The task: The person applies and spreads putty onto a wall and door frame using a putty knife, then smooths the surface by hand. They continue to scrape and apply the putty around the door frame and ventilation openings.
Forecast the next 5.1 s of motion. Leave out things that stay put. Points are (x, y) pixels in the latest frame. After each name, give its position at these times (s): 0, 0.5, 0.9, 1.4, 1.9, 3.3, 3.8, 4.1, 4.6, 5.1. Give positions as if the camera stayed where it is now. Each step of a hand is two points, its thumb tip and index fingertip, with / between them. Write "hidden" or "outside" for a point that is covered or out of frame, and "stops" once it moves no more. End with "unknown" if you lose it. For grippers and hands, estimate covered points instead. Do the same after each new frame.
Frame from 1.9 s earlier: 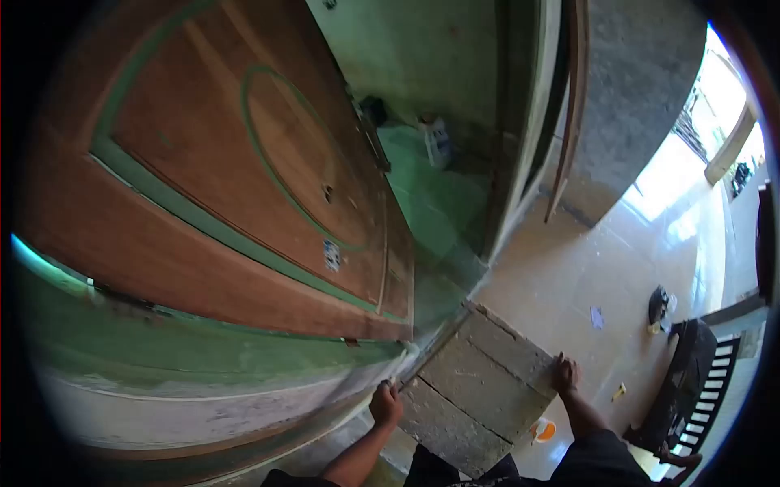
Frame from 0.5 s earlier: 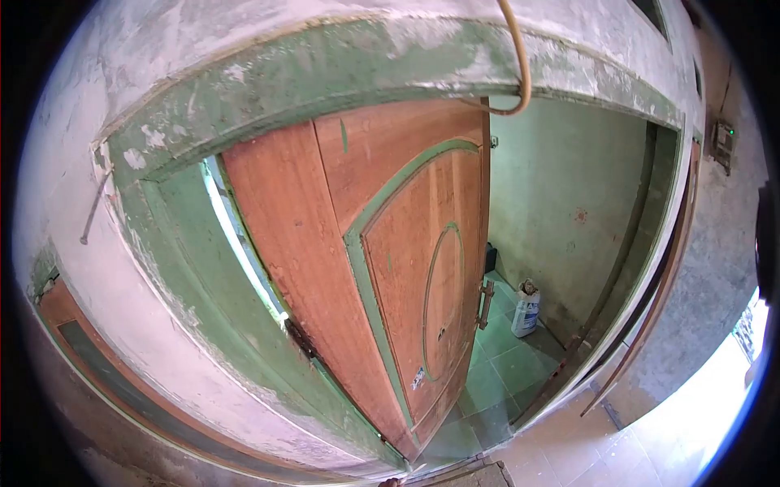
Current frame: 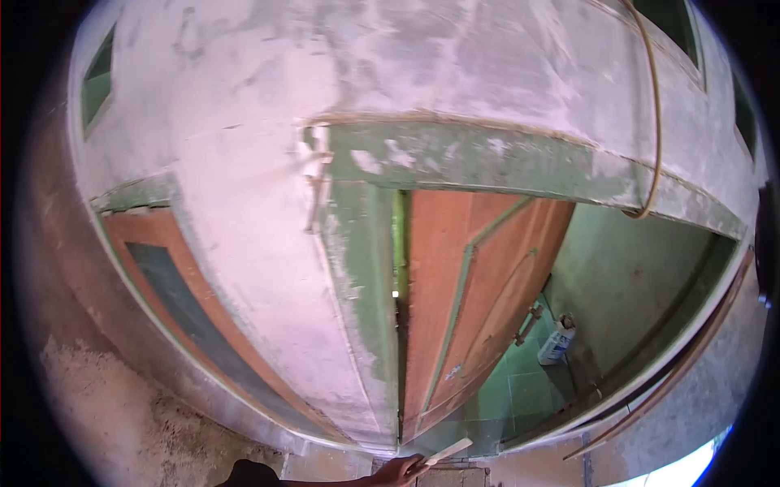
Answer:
putty knife: (439, 457) (408, 400) (366, 359) (357, 315) (349, 292) (358, 390) (338, 329) (335, 325) (348, 372) (344, 325)
left hand: (429, 468)/(426, 462) (394, 441)/(413, 418) (359, 390)/(375, 384) (349, 361)/(369, 356) (322, 345)/(360, 341) (333, 404)/(363, 428) (310, 357)/(360, 358) (309, 354)/(357, 352) (322, 389)/(365, 401) (319, 360)/(357, 373)
right hand: (483, 481)/(487, 475) (446, 416)/(406, 401) (358, 371)/(343, 365) (348, 331)/(334, 330) (321, 323)/(341, 324) (346, 406)/(340, 385) (332, 366)/(354, 320) (336, 367)/(333, 315) (345, 398)/(356, 361) (334, 357)/(331, 332)

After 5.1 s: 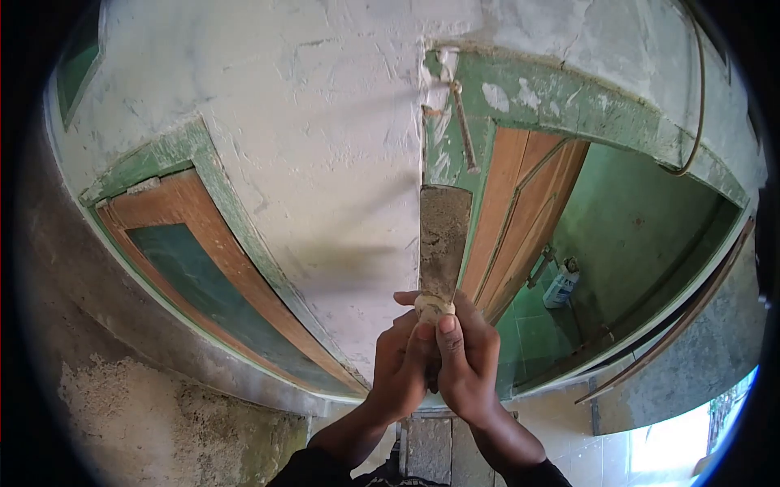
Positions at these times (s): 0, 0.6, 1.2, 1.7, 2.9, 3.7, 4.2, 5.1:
putty knife: (439, 278) (448, 233) (419, 270) (421, 195) (428, 246) (431, 186) (415, 178) (418, 166)
left hand: (416, 322)/(449, 329) (441, 284)/(469, 293) (393, 318)/(429, 328) (371, 239)/(436, 263) (412, 292)/(441, 309) (413, 247)/(447, 277) (400, 248)/(434, 265) (378, 221)/(427, 264)
right hand: (442, 316)/(422, 288) (464, 254)/(427, 265) (403, 325)/(430, 262) (408, 264)/(425, 207) (423, 298)/(429, 261) (426, 255)/(439, 206) (411, 255)/(434, 206) (401, 243)/(426, 187)

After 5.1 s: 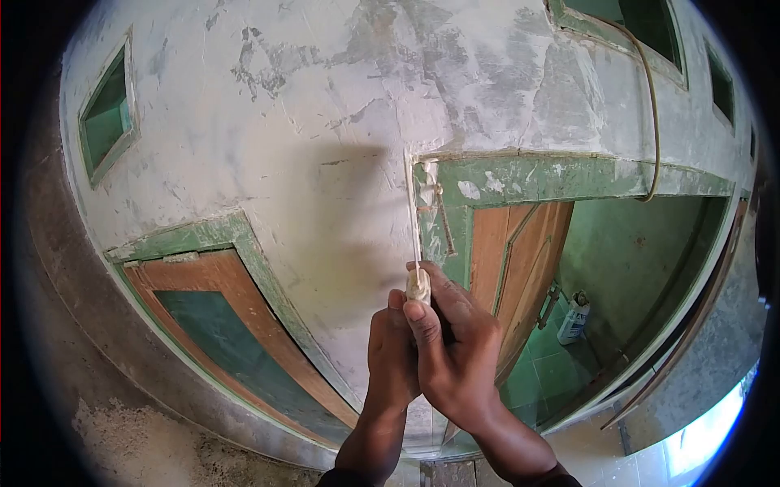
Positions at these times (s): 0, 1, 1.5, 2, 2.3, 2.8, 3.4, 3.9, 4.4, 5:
putty knife: (416, 250) (416, 262) (420, 256) (404, 330) (411, 289) (410, 276) (416, 285) (420, 273) (422, 285) (428, 286)
left hand: (390, 291)/(430, 320) (390, 302)/(435, 329) (389, 297)/(432, 317) (412, 376)/(417, 352) (412, 353)/(403, 313) (422, 336)/(387, 287) (435, 341)/(391, 295) (439, 335)/(403, 293) (435, 341)/(402, 295) (437, 334)/(413, 297)
right hand: (408, 306)/(423, 264) (412, 312)/(421, 282) (413, 307)/(414, 285) (428, 363)/(431, 322) (422, 360)/(427, 310) (432, 348)/(438, 298) (440, 347)/(442, 302) (446, 343)/(446, 297) (445, 346)/(446, 302) (446, 346)/(448, 304)

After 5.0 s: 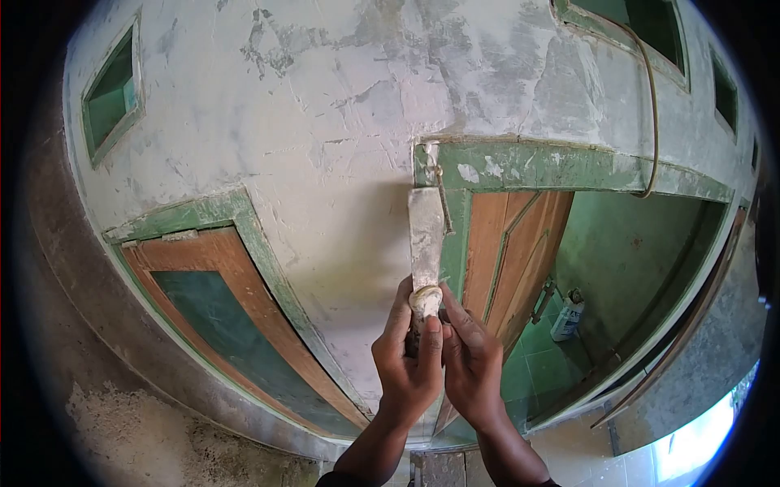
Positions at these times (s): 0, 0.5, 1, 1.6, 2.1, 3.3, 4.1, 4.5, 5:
putty knife: (425, 268) (429, 242) (418, 247) (417, 253) (420, 250) (411, 240) (414, 259) (418, 274) (492, 399)
left hand: (433, 315)/(410, 278) (437, 286)/(432, 290) (426, 294)/(428, 300) (427, 302)/(429, 306) (430, 301)/(434, 301) (428, 294)/(398, 259) (429, 312)/(397, 276) (435, 325)/(426, 298) (498, 418)/(495, 404)
right hand: (441, 330)/(444, 287) (444, 331)/(448, 295) (441, 346)/(442, 306) (439, 363)/(443, 318) (442, 360)/(446, 313) (442, 357)/(448, 305) (437, 366)/(442, 319) (448, 374)/(456, 332) (478, 431)/(493, 406)

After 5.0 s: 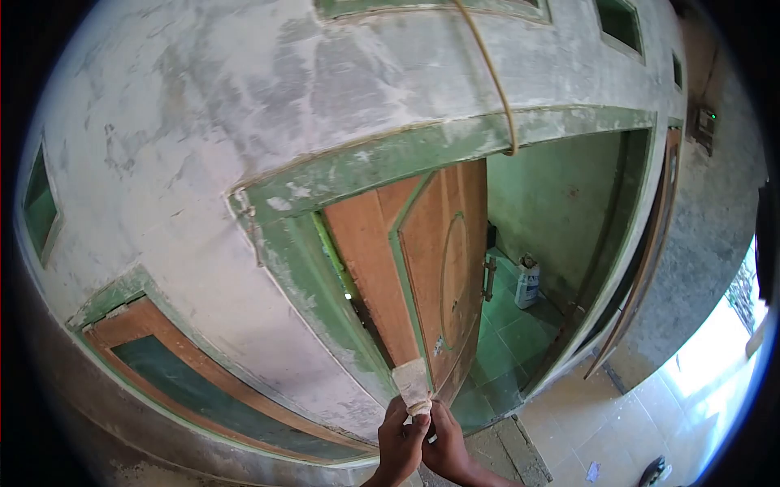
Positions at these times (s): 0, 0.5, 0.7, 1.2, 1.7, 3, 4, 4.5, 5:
putty knife: (416, 396) (480, 333) (528, 295) (487, 187) (520, 180) (511, 167) (429, 192) (426, 172) (419, 179)
left hand: (422, 414)/(420, 401) (419, 428)/(418, 413) (401, 428)/(401, 420) (399, 420)/(402, 416) (435, 235)/(465, 231) (528, 161)/(550, 179) (394, 339)/(389, 324) (385, 340)/(382, 324) (382, 340)/(380, 323)
right hand: (414, 429)/(421, 402) (489, 380)/(504, 338) (537, 340)/(547, 301) (501, 257)/(503, 205) (543, 233)/(540, 193) (546, 225)/(540, 185) (442, 260)/(447, 206) (448, 256)/(446, 197) (440, 255)/(439, 196)

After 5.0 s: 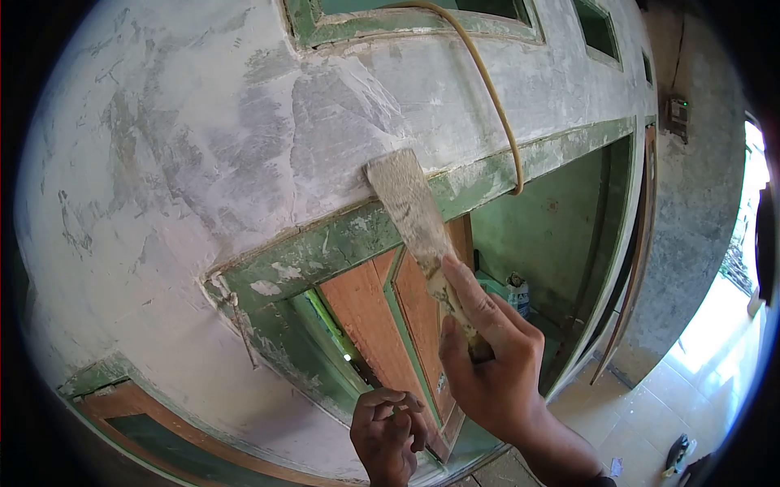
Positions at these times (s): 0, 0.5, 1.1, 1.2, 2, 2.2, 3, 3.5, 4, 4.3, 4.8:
putty knife: (428, 243) (413, 175) (466, 142) (510, 209) (453, 207) (499, 252) (507, 346) (422, 430) (405, 453) (330, 450) (299, 440)
left hand: (401, 416)/(394, 395) (399, 420)/(393, 398) (387, 430)/(381, 410) (388, 431)/(380, 412) (420, 438)/(414, 424) (416, 437)/(411, 426) (323, 461)/(313, 452) (265, 400)/(225, 361) (224, 400)/(199, 364) outside/(281, 468) (313, 478)/(295, 460)
right hand: (460, 327)/(454, 262) (448, 264)/(439, 192) (479, 235)/(492, 176) (506, 281)/(516, 234) (471, 265)/(489, 215) (490, 296)/(513, 255) (504, 383)/(504, 354) (427, 460)/(429, 431) (411, 477)/(416, 465) (343, 478)/(344, 466) (309, 447)/(309, 434)

